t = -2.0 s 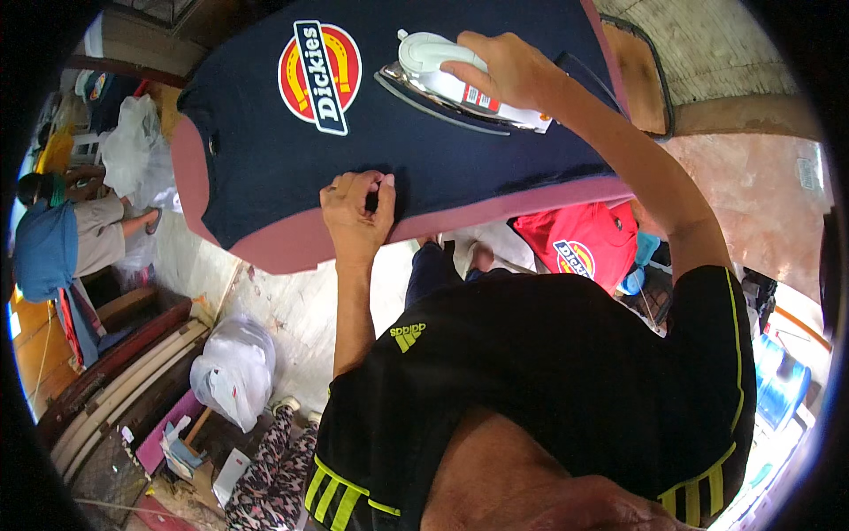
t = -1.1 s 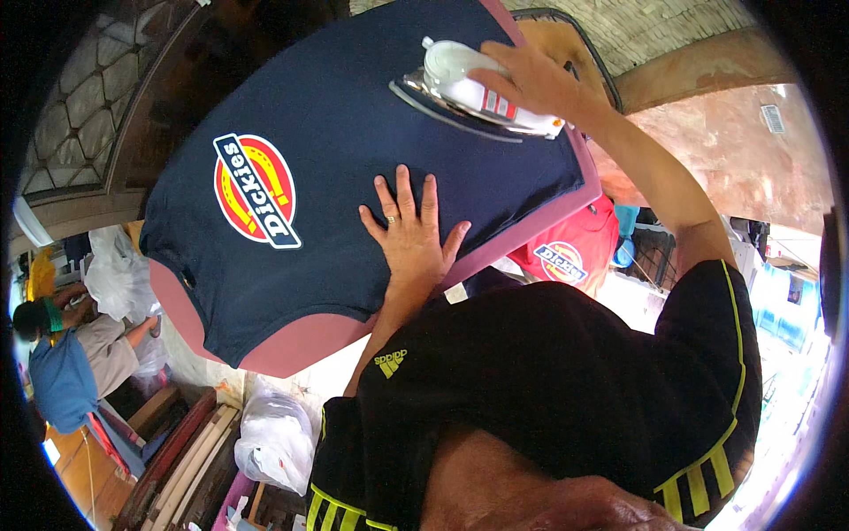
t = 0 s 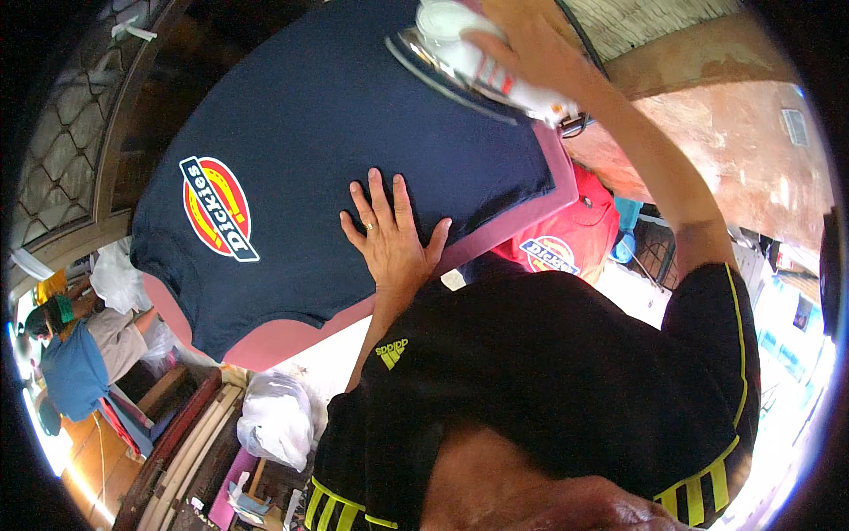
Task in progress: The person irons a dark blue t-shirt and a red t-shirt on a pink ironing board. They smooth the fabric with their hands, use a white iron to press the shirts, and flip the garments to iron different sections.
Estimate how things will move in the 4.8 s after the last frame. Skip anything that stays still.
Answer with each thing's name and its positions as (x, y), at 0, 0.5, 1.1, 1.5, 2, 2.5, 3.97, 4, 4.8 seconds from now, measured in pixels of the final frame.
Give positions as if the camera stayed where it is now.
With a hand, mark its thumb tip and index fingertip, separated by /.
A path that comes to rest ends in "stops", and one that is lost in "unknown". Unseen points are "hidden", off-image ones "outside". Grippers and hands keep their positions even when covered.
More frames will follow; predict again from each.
white iron: (478, 66) (455, 85) (421, 235) (333, 300) (331, 219) (286, 88) (565, 53) (564, 59) (568, 71)
left hand: (443, 220)/(396, 176) (374, 240)/(315, 227) (310, 289)/(277, 282) (287, 315)/(276, 300) (298, 287)/(272, 280) (297, 293)/(270, 286) (251, 310)/(238, 310) (243, 317)/(231, 318) (189, 331)/(189, 324)
right hand: (465, 40)/(477, 27) (380, 18)/(413, 18) (415, 225)/(421, 196) (315, 295)/(325, 262) (316, 199)/(333, 171) (222, 73)/(259, 50) (558, 48)/(575, 14) (556, 59)/(575, 22) (522, 171)/(537, 144)

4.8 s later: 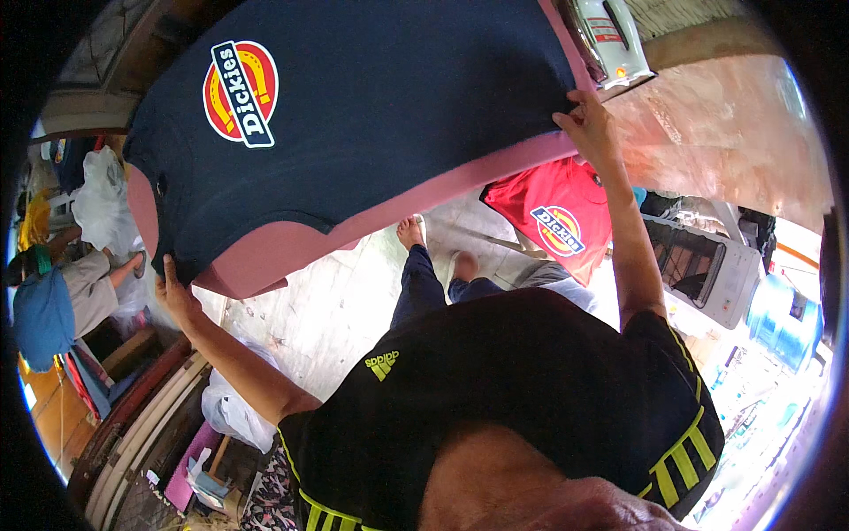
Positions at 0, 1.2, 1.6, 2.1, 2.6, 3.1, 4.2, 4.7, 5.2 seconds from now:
dark blue Dickies t-shirt: (345, 100) (368, 148) (356, 125) (363, 134) (331, 128) (325, 127) (320, 135) (327, 120) (336, 115)
left hand: (165, 257)/(166, 251) (208, 323)/(209, 320) (200, 264)/(185, 267) (165, 186)/(166, 202) (158, 192)/(157, 197) (162, 196)/(158, 182) (167, 215)/(166, 220) (154, 195)/(152, 196) (251, 73)/(247, 61)
right hand: (555, 114)/(569, 95) (632, 196)/(623, 187) (564, 172)/(557, 152) (251, 61)/(240, 56) (248, 74)/(240, 69) (261, 62)/(251, 59) (283, 41)/(265, 48) (264, 43)/(268, 41) (253, 49)/(248, 41)

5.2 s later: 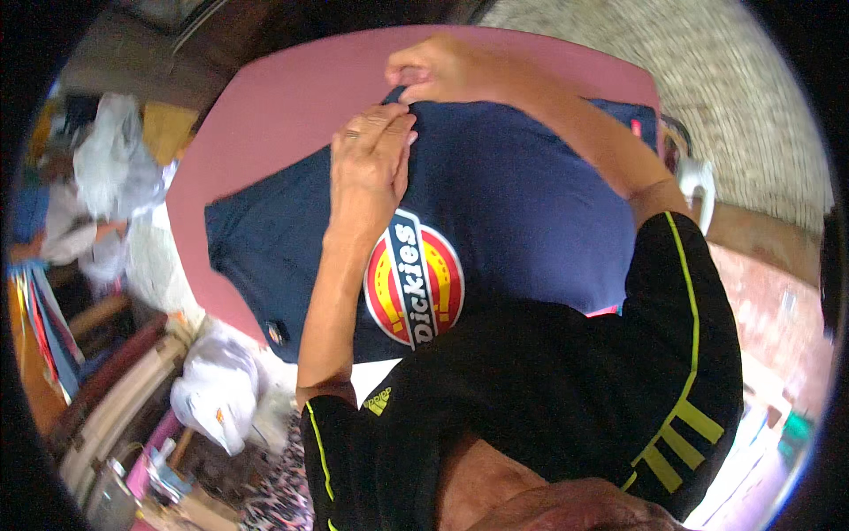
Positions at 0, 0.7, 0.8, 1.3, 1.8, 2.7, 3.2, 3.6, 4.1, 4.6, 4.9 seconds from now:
white iron: (695, 194) (695, 194) (695, 194) (695, 194) (695, 194) (695, 194) (695, 194) (695, 194) (691, 234) (641, 220) (634, 145)
dark blue Dickies t-shirt: (478, 226) (471, 229) (469, 227) (459, 218) (464, 209) (470, 215) (461, 208) stops
left hand: (409, 138)/(411, 120) (409, 97)/(405, 87) (405, 95)/(397, 90) (390, 93)/(388, 87) (471, 93)/(477, 78) (599, 109)/(599, 85) (582, 96)/(588, 85) (623, 144)/(633, 118) (617, 133)/(625, 103) (602, 91)/(620, 85) (575, 114)/(573, 78)
right hand: (404, 93)/(399, 77) (636, 103)/(640, 100) (640, 101)/(644, 96) (636, 106)/(644, 103) (630, 104)/(636, 92) (625, 95)/(627, 85) (618, 93)/(624, 86) (700, 191)/(715, 185) (710, 210)/(708, 209) (650, 205)/(663, 194) (663, 88)/(664, 91)

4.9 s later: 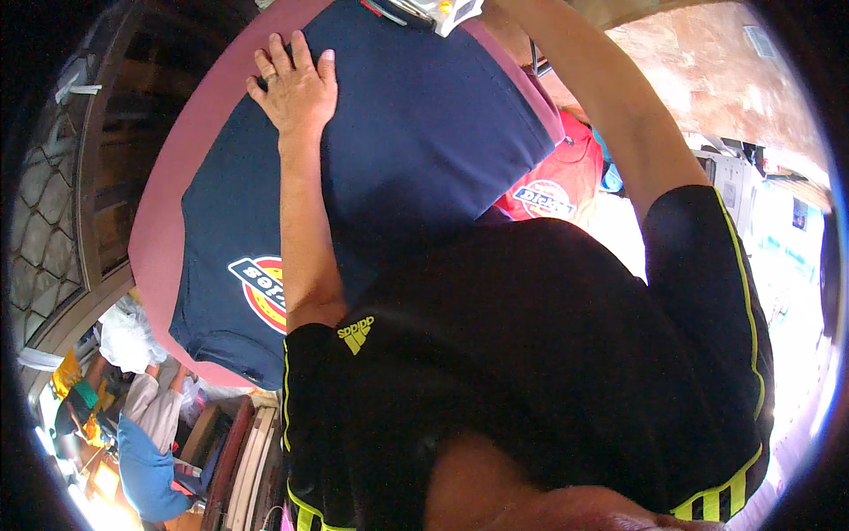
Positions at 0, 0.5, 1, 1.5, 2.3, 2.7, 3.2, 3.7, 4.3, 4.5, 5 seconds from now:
white iron: (422, 9) (434, 49) (432, 46) outside (239, 124) (241, 134) (222, 172) (192, 255) (185, 306) stops
left hand: (326, 52)/(298, 30) (323, 51)/(293, 30) (277, 124)/(225, 131) (209, 156)/(185, 147) (187, 193)/(182, 190) (193, 197)/(184, 193) (179, 310)/(184, 334) (177, 323)/(172, 325) (197, 339)/(193, 347) stops
right hand: outside (426, 14)/(442, 6) (413, 18)/outside outside (211, 136)/(208, 101) (212, 140)/(210, 107) (197, 180)/(191, 150) (170, 279)/(156, 256) (167, 339)/(152, 315) (171, 335)/(156, 309) (169, 331)/(155, 306)

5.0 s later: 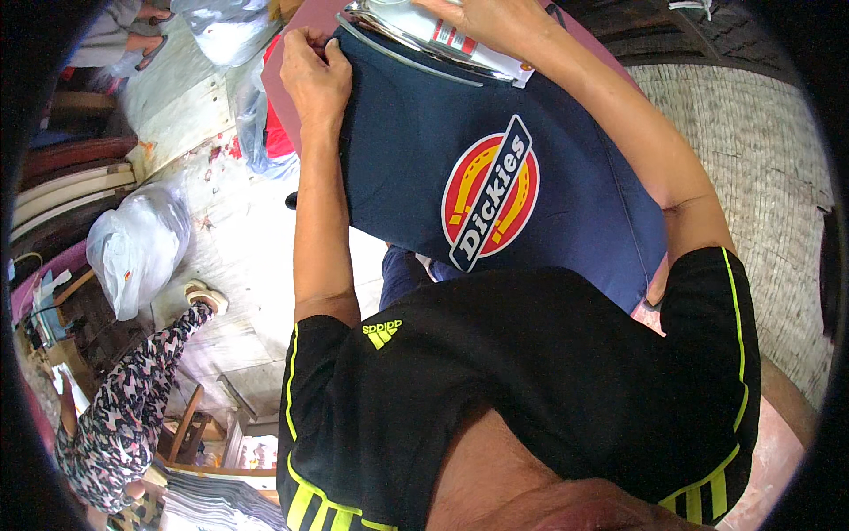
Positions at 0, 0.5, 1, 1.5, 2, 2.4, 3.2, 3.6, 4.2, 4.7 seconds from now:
white iron: (438, 38) (454, 39) (445, 53) (444, 35) (673, 175) (611, 178) (650, 174) (641, 243) (666, 215) (675, 244)
left hand: (333, 39)/(317, 35) (331, 35)/(314, 30) (273, 49)/(262, 45) (562, 197)/(564, 165) (624, 291)/(636, 267) (564, 252)/(567, 246) (538, 202)/(542, 160) (580, 222)/(591, 174) (599, 238)/(616, 194) (598, 239)/(616, 197)
right hand: (417, 4)/outside outside (422, 7)/outside outside (679, 102)/(678, 101) (608, 150)/(618, 132) (651, 145)/(663, 143) (644, 234)/(655, 230) (674, 192)/(680, 190) (688, 232)/(694, 232)

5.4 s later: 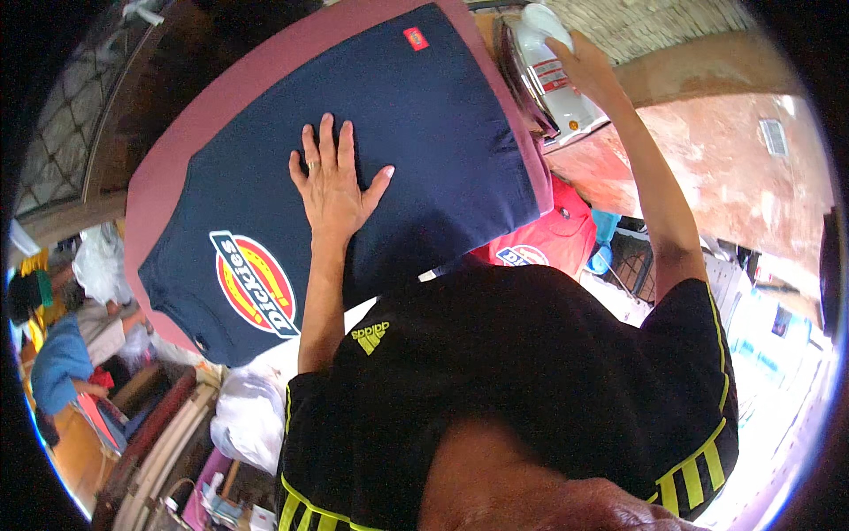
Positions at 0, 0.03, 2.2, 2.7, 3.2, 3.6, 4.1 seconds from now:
dark blue Dickies t-shirt: (338, 199) (338, 199) (202, 139) (192, 89) (190, 59) (226, 190) (375, 249)
left hand: (387, 168)/(347, 123) (387, 168)/(347, 125) (226, 348)/(192, 334) unknown

